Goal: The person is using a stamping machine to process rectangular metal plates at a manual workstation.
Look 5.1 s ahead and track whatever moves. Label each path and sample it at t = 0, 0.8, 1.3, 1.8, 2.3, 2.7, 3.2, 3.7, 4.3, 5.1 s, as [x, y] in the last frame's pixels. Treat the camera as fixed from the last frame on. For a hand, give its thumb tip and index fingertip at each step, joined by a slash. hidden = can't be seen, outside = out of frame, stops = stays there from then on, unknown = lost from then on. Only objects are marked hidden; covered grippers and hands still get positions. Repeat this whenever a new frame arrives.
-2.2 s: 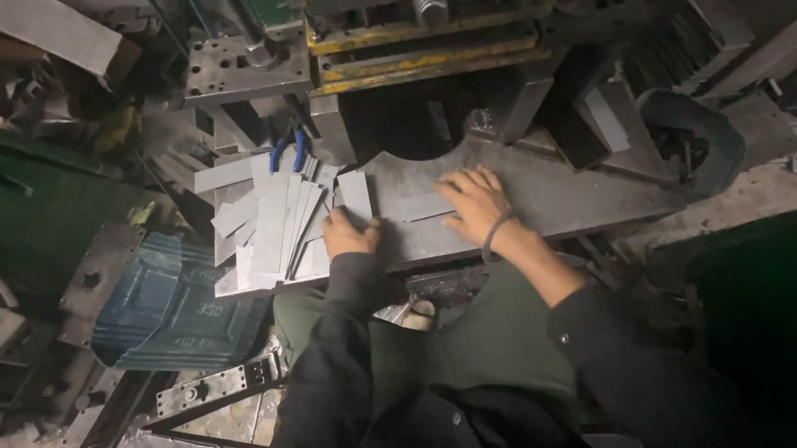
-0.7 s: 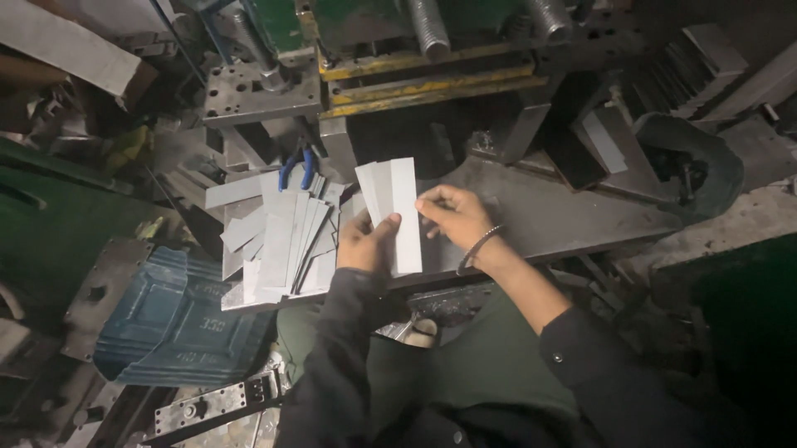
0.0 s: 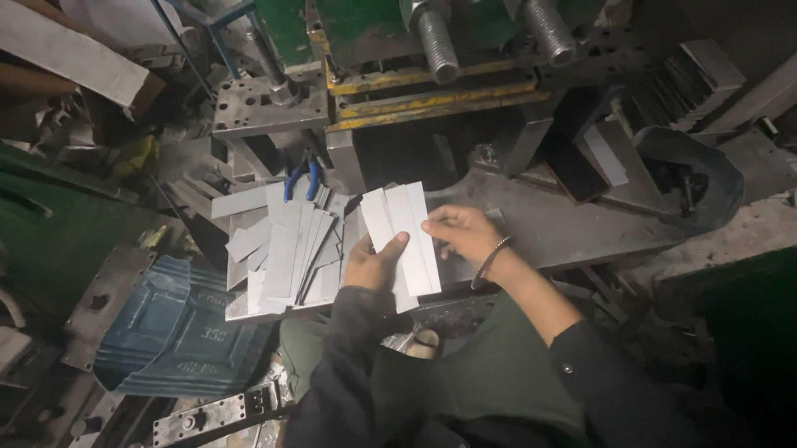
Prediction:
bunch of rectangular metal plates: [398, 244] [383, 252] [380, 253] [383, 254] [374, 253] [385, 251] [382, 258] stops
rectangular metal plate: [422, 236] [433, 98] [439, 95] [448, 128] [460, 169] [463, 232] [456, 234] stops
rectangular metal plate: hidden hidden hidden hidden hidden hidden [443, 150] [437, 98] [429, 91] [428, 96]
left hand: [412, 228]/[392, 228] [388, 239]/[379, 236] [386, 236]/[377, 238] [387, 237]/[378, 239] [375, 241]/[368, 238] [391, 246]/[379, 240] [393, 243]/[388, 236] stops
right hand: [425, 227]/[425, 225] [452, 107]/[465, 107] [453, 103]/[465, 106] [463, 112]/[479, 104] [466, 177]/[473, 181] [449, 237]/[454, 247] [450, 165]/[461, 165] [453, 111]/[450, 108] [459, 105]/[456, 109] [444, 108]/[447, 106]

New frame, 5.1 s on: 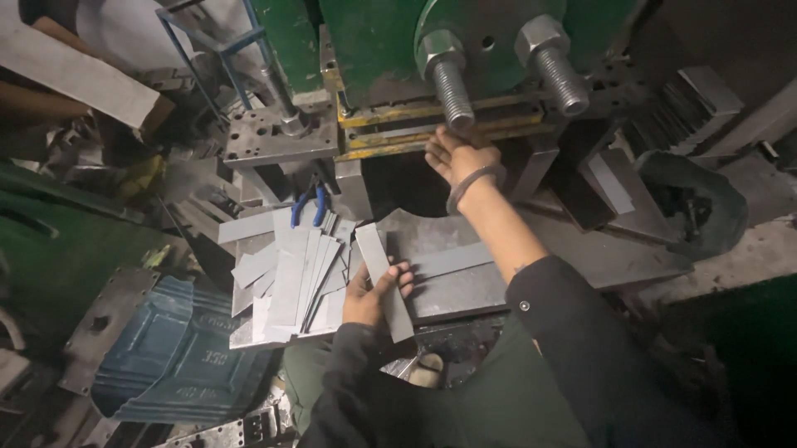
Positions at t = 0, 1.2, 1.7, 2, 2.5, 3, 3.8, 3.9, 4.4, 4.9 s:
bunch of rectangular metal plates: [384, 283] [381, 273] [380, 272] [391, 280] [402, 283] [389, 281] stops
rectangular metal plate: [431, 128] hidden [471, 257] stops
rectangular metal plate: hidden hidden hidden hidden [412, 280] [436, 134] [432, 132] [434, 131] [436, 133] [448, 187]
left hand: [393, 269]/[388, 258] [379, 271]/[369, 253] [391, 270]/[373, 256] [410, 274]/[397, 267] [394, 276]/[395, 268] [387, 274]/[385, 260] [386, 275]/[382, 260] [387, 276]/[383, 260] [388, 277]/[382, 258] [398, 277]/[388, 263]
right hand: [444, 135]/[447, 132] [470, 142]/[466, 147] [469, 269]/[474, 275] [427, 264]/[435, 268] [417, 268]/[416, 264] [465, 142]/[471, 136] [445, 136]/[458, 137] [445, 136]/[458, 139] [449, 133]/[462, 139] [455, 148]/[473, 140]

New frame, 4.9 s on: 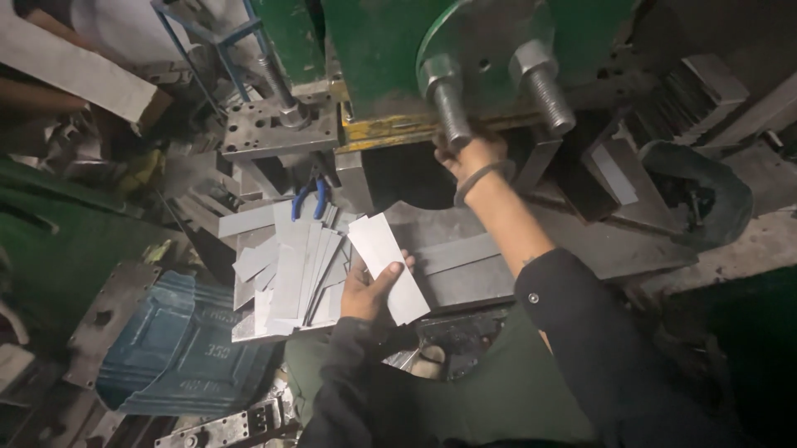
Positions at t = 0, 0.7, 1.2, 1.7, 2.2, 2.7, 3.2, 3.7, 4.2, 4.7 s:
rectangular metal plate: [447, 174] [464, 247] [460, 249] [456, 251] [456, 251] [456, 251] [456, 251] [456, 251] hidden hidden
rectangular metal plate: hidden hidden [429, 229] [425, 119] [430, 116] [431, 111] [445, 159] [461, 208] [464, 249] [464, 249]
rectangular metal plate: hidden hidden hidden hidden hidden hidden hidden hidden [411, 266] [439, 130]
left hand: [397, 265]/[387, 252] [382, 262]/[378, 248] [384, 264]/[379, 244] [382, 265]/[376, 247] [382, 265]/[375, 248] [380, 263]/[373, 247] [377, 262]/[372, 247] [374, 267]/[372, 245] [404, 265]/[395, 256] [392, 262]/[386, 242]
right hand: [454, 134]/[472, 126] [461, 251]/[463, 258] [441, 227]/[440, 230] [456, 121]/[455, 120] [457, 122]/[469, 127] [454, 119]/[455, 141] [468, 139]/[461, 136] [472, 212]/[476, 218] [425, 256]/[432, 257] [457, 139]/[461, 139]

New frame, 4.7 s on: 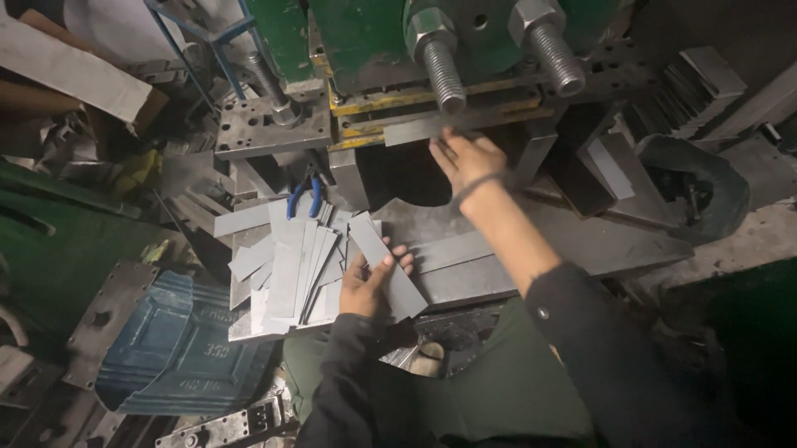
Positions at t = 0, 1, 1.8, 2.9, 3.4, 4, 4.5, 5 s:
rectangular metal plate: [436, 126] [430, 118] [428, 113] [465, 246] stops
rectangular metal plate: hidden hidden hidden hidden [408, 268] [428, 117] [427, 114] hidden
left hand: [390, 259]/[383, 239] [387, 260]/[381, 238] [369, 251]/[374, 237] [389, 257]/[379, 249] [386, 254]/[378, 251] [372, 251]/[377, 244] stops
right hand: [455, 135]/[458, 134] [445, 120]/[455, 121] [447, 113]/[457, 121] [465, 256]/[468, 258] [414, 267]/[416, 264] [446, 125]/[443, 124] [451, 128]/[456, 124] [464, 118]/[472, 111]

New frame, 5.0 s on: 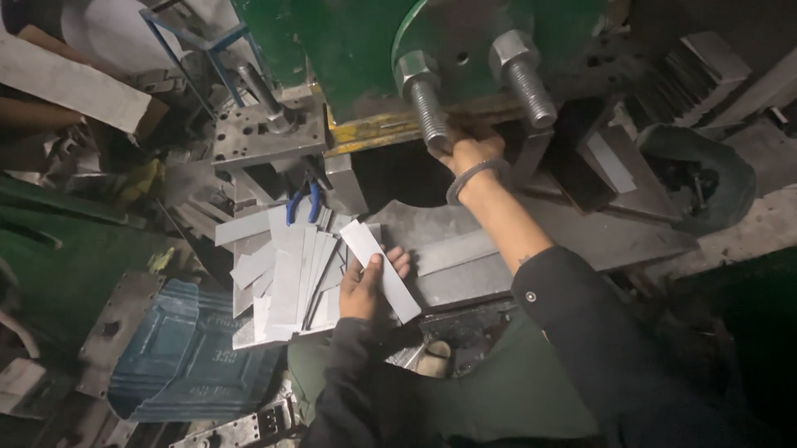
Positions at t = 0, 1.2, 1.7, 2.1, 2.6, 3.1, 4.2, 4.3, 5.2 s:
bunch of rectangular metal plates: [380, 271] [377, 274] [378, 274] [375, 258] [365, 263] [365, 263] [365, 263] [365, 263] hidden
rectangular metal plate: hidden [456, 255] [454, 254] [465, 248] [469, 245] [462, 245] hidden hidden hidden
stack of grey metal plates: hidden hidden hidden hidden [466, 247] [462, 247] [444, 241] [445, 243] [396, 284]
left hand: [372, 257]/[377, 247] [370, 265]/[368, 252] [372, 266]/[370, 252] [373, 250]/[369, 235] [429, 256]/[438, 224] [420, 268]/[405, 249] [420, 255]/[423, 239] [424, 253]/[427, 238] [422, 256]/[414, 265]
right hand: [463, 123]/[471, 115] [460, 267]/[452, 244] [438, 271]/[433, 248] [502, 262]/[489, 232] [502, 253]/[494, 227] [518, 251]/[527, 215] [497, 257]/[483, 233] [497, 255]/[482, 231] [439, 254]/[437, 252]

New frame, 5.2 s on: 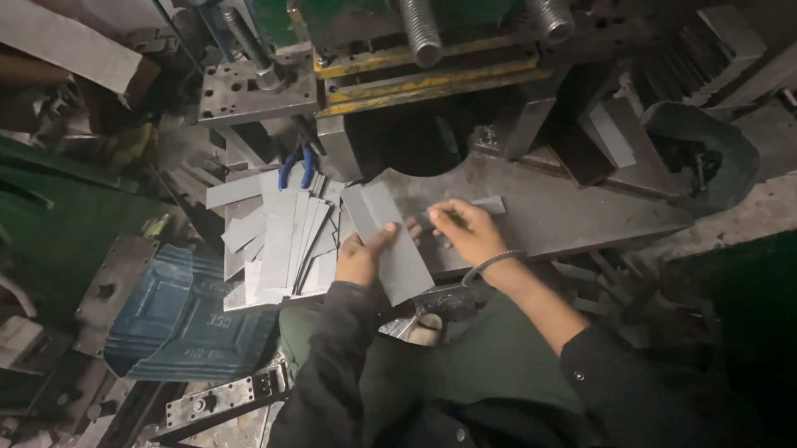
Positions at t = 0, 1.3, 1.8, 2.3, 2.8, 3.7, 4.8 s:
stack of grey metal plates: [387, 241] [379, 241] [380, 239] [380, 245] [373, 247] stops
rectangular metal plate: hidden [425, 70] [430, 68] [432, 81] [436, 97] [446, 218] [457, 216]
left hand: [414, 214]/[407, 224] [386, 211]/[385, 223] [378, 216]/[382, 225] [385, 212]/[382, 223] [368, 226]/[368, 227] [371, 239]/[370, 233] [370, 242]/[370, 235]
right hand: [432, 215]/[430, 214] [467, 84]/[448, 78] [471, 87]/[455, 77] [466, 90]/[472, 84] [449, 98]/[448, 103] [435, 229]/[435, 211] [504, 232]/[492, 191]

